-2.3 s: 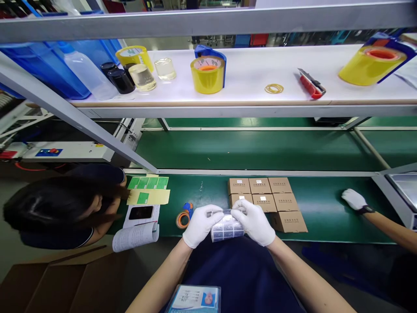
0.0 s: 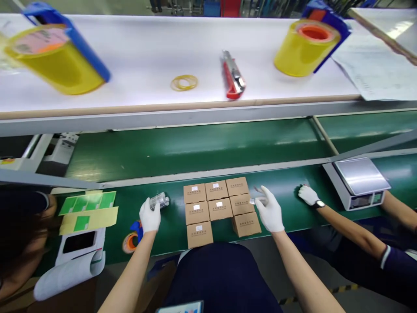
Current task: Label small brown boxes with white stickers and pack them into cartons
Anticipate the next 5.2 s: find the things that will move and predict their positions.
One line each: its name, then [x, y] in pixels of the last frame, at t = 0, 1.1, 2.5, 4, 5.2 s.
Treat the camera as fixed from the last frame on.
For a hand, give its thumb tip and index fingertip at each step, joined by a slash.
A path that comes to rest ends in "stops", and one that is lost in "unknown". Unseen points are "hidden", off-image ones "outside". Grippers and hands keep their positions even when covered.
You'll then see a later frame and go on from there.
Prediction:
left hand: [158, 203]/[151, 197] [201, 221]/[198, 206] stops
right hand: [257, 199]/[262, 187] [242, 179]/[239, 167] [247, 197]/[242, 187] [251, 216]/[250, 219] unknown

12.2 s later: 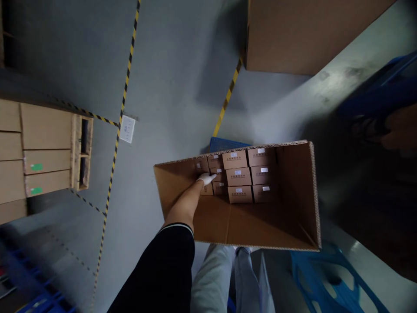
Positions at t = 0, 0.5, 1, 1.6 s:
left hand: [215, 175]/[211, 174] [224, 193]/[224, 193] unknown

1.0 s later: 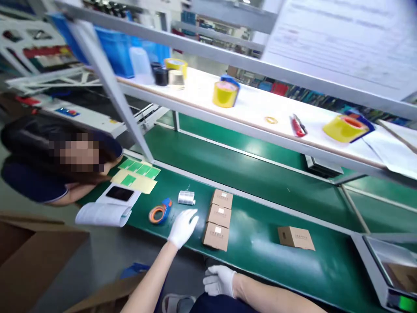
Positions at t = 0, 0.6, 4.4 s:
row of three small brown boxes: [220, 217] [237, 218] hidden
left hand: [196, 216]/[198, 211] [213, 214]/[211, 208] [209, 244]/[209, 245]
right hand: [206, 271]/[208, 277] [255, 229]/[258, 232] [257, 237]/[253, 230]

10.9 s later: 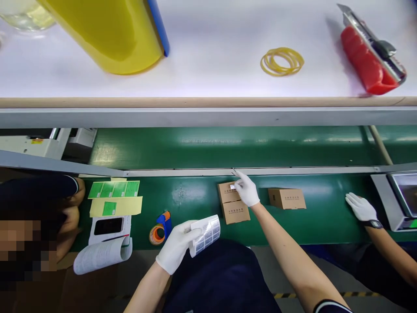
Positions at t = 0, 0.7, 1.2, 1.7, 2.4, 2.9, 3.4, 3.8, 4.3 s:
sheet of white stickers: [205, 235] [203, 230] [200, 237] [198, 241] [200, 247] [206, 253] [199, 255] stops
small brown box: [287, 198] [287, 198] [287, 198] [287, 198] [261, 220] [242, 237] [238, 236] stops
left hand: [203, 229]/[207, 226] [199, 224]/[203, 218] [196, 232]/[200, 227] [194, 236]/[198, 229] [195, 244]/[200, 233] [201, 252]/[205, 237] [194, 254]/[198, 239] [191, 251]/[195, 237] [192, 252]/[196, 237]
right hand: [238, 185]/[236, 173] [234, 185]/[233, 170] [242, 205]/[240, 196] [240, 205]/[236, 196] unknown

